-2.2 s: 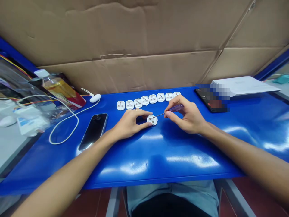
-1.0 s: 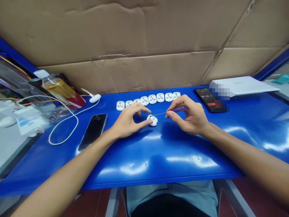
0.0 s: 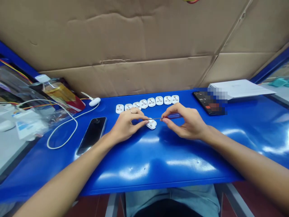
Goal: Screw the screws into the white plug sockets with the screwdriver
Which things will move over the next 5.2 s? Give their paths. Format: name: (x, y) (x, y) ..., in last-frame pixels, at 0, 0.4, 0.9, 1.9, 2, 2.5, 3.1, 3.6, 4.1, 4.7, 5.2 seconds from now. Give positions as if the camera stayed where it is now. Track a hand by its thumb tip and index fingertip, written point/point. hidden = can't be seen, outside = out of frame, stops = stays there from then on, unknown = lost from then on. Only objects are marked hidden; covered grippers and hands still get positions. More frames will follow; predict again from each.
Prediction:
left hand: (150, 121)/(151, 120) (151, 123)/(152, 120) (151, 127)/(153, 118) (152, 129)/(152, 121) (152, 129)/(152, 120) (152, 129)/(153, 120) (153, 130)/(152, 121) (153, 130)/(152, 122) (152, 132)/(152, 122) (153, 130)/(153, 122) (153, 130)/(154, 122)
right hand: (164, 121)/(165, 118) (165, 120)/(166, 117) (165, 120)/(167, 118) (165, 119)/(167, 117) (165, 118)/(168, 117) (164, 114)/(168, 116) (168, 111)/(167, 112) (167, 115)/(166, 114) (166, 118)/(164, 115) (166, 119)/(163, 115) (166, 117)/(163, 113)

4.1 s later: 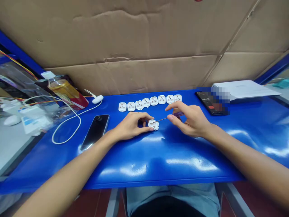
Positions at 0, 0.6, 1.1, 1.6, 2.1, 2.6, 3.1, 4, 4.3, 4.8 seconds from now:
white plug socket: (154, 125) (153, 124) (154, 125) (153, 124) (154, 124) (153, 123) (152, 123) (148, 123) stops
thin red-purple screwdriver: (169, 117) (169, 118) (169, 120) (170, 116) (170, 117) (169, 116) (168, 115) (158, 110) (154, 112) (155, 112)
left hand: (155, 130)/(154, 121) (155, 128)/(155, 120) (155, 128)/(156, 120) (154, 128)/(156, 120) (155, 127)/(156, 119) (155, 126)/(156, 119) (154, 127)/(155, 119) (141, 110)/(141, 106) (136, 103)/(136, 106) (138, 105)/(138, 105)
right hand: (169, 117)/(167, 114) (168, 117)/(166, 114) (168, 115)/(166, 111) (169, 116)/(166, 111) (168, 115)/(167, 113) (168, 117)/(165, 113) (166, 116)/(169, 117) (160, 112)/(156, 110) (157, 116)/(151, 114) (158, 115)/(153, 113)

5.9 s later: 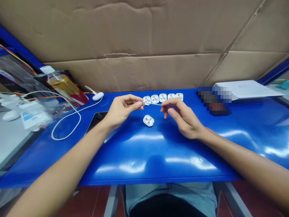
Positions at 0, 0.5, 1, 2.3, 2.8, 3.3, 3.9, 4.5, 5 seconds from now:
thin red-purple screwdriver: (163, 105) (167, 110) (170, 114) (167, 117) (167, 115) stops
left hand: (145, 103)/(143, 101) (150, 114)/(151, 110) (153, 130)/(155, 113) (153, 129)/(155, 116) stops
right hand: (169, 111)/(162, 107) (169, 113)/(168, 110) (171, 115)/(171, 117) (168, 119)/(166, 120) (167, 118)/(165, 114) (167, 114)/(167, 111) stops

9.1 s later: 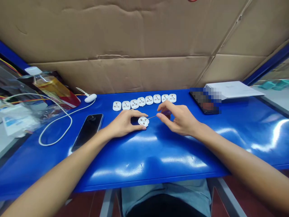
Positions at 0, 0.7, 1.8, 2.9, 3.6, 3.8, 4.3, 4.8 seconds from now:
thin red-purple screwdriver: (161, 115) (160, 115) (156, 109) (162, 110) (162, 113) (162, 114) (162, 114) (164, 118)
left hand: (149, 129)/(150, 117) (149, 129)/(151, 118) (147, 129)/(145, 118) (143, 110)/(142, 107) (144, 114)/(139, 112) (144, 112)/(138, 114) (147, 120)/(144, 111) (149, 129)/(150, 115)
right hand: (159, 115)/(159, 113) (159, 118)/(160, 118) (156, 111)/(153, 110) (166, 114)/(162, 113) (168, 115)/(163, 115) (167, 116)/(162, 116) (165, 116)/(162, 113) (164, 117)/(162, 116)

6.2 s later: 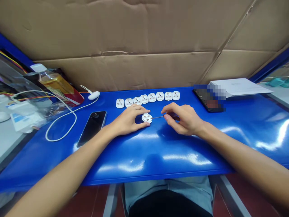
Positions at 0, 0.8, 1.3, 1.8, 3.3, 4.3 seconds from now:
left hand: (151, 124)/(153, 112) (151, 124)/(152, 113) (151, 124)/(152, 112) (151, 124)/(152, 112) (148, 114)/(150, 113) (151, 124)/(151, 114)
right hand: (166, 116)/(163, 115) (168, 119)/(164, 121) (167, 120)/(162, 122) (167, 120)/(162, 122) (167, 115)/(164, 116) (168, 113)/(169, 116)

